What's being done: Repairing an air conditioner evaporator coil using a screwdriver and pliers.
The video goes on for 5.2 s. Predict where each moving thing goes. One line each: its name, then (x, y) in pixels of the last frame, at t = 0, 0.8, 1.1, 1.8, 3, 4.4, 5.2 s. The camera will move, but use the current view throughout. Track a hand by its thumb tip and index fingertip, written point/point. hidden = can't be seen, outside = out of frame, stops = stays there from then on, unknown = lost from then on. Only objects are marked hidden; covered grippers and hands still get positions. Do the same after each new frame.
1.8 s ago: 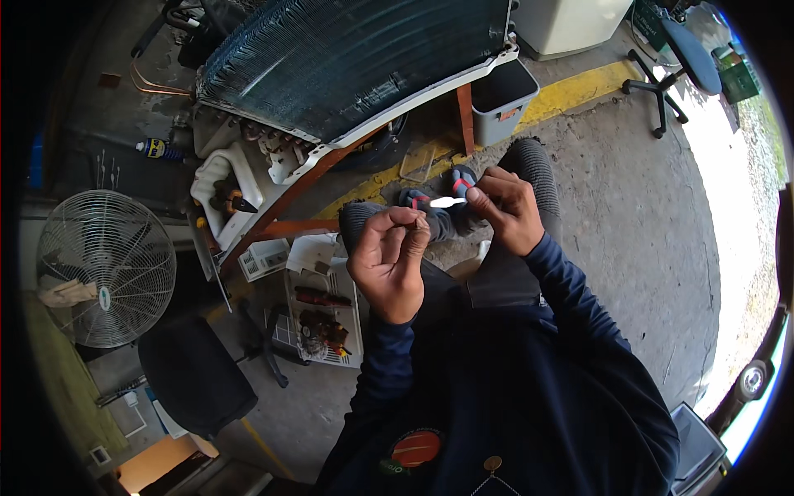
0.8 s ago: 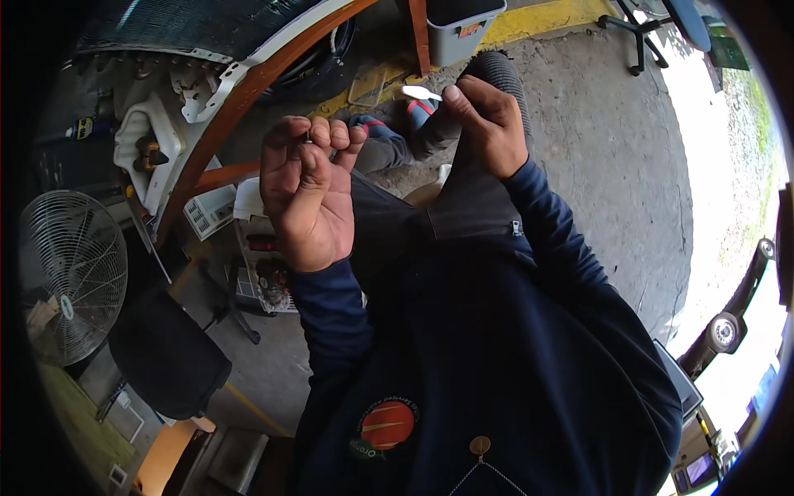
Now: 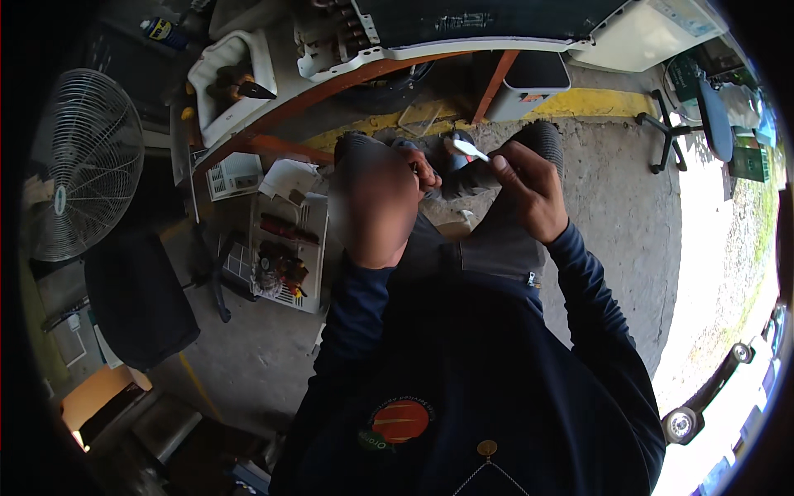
white toothbrush: (475, 153) (324, 192) (291, 227) hidden hidden hidden hidden
long screwdriver with yellow and black handle: (190, 151) (190, 151) (190, 151) (190, 151) (189, 136) (549, 220) (614, 195)
long-nose pliers with yellow and gray grips: (244, 88) (244, 88) (244, 88) (244, 88) (244, 88) (252, 97) (483, 207)
left hand: (415, 180)/(418, 155) (345, 204)/(349, 198) (311, 238)/(312, 236) (290, 271)/(295, 274) (223, 186)/(239, 192) (234, 92)/(274, 80) (488, 244)/(473, 248)
right hand: (494, 165)/(489, 171) (347, 207)/(324, 188) (375, 216)/(344, 183) (503, 180)/(496, 167) (437, 180)/(433, 174) (518, 271)/(521, 271) (559, 227)/(560, 200)

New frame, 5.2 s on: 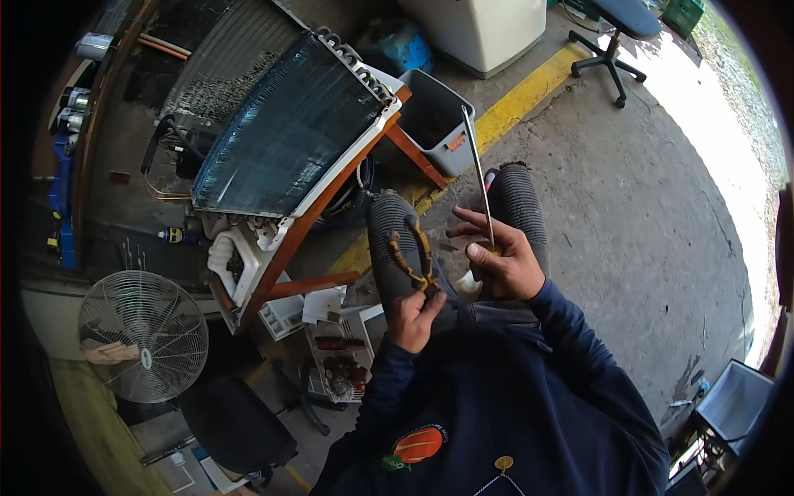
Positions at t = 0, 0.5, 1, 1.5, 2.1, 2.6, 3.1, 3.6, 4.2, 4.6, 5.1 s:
long screwdriver with yellow and black handle: (484, 198) (507, 190) (530, 225) (553, 230) (545, 215) (521, 212) (546, 207) (512, 166) (481, 249) (485, 251) (482, 257)
long-nose pliers with yellow and gray grips: (419, 270) (513, 248) (467, 262) (477, 249) (453, 232) (463, 232) (470, 223) (444, 221) (412, 196) (400, 194) (407, 192)
left hand: (440, 295)/(436, 303) (511, 286)/(502, 277) (482, 274)/(482, 264) (485, 261)/(487, 251) (464, 236)/(465, 227) (471, 236)/(474, 221) (485, 221)/(483, 209) (454, 196)/(451, 188) (415, 169)/(414, 160) (414, 176)/(406, 165) (423, 179)/(414, 165)
right hand: (464, 255)/(459, 232) (503, 259)/(511, 219) (489, 236)/(476, 235) (497, 244)/(489, 248) (473, 230)/(474, 222) (479, 227)/(479, 219) (497, 220)/(500, 213) (488, 209)/(491, 170) (511, 285)/(499, 246) (522, 279)/(508, 243) (513, 283)/(504, 251)

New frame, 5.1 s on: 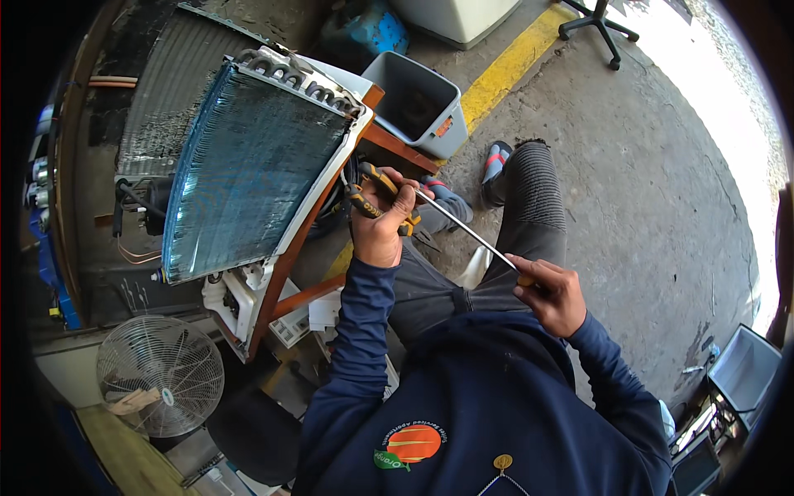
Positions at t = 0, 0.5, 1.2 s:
long screwdriver with yellow and black handle: (484, 244) (514, 176) (524, 159)
long-nose pliers with yellow and gray grips: (395, 211) (379, 228) (286, 223)
small metal screw: (414, 190) (479, 91) (503, 85)
left hand: (411, 193)/(399, 177) (392, 210)/(385, 209) (263, 298)/(297, 244)
right hand: (520, 293)/(509, 261) (511, 247)/(514, 239) (513, 215)/(520, 217)

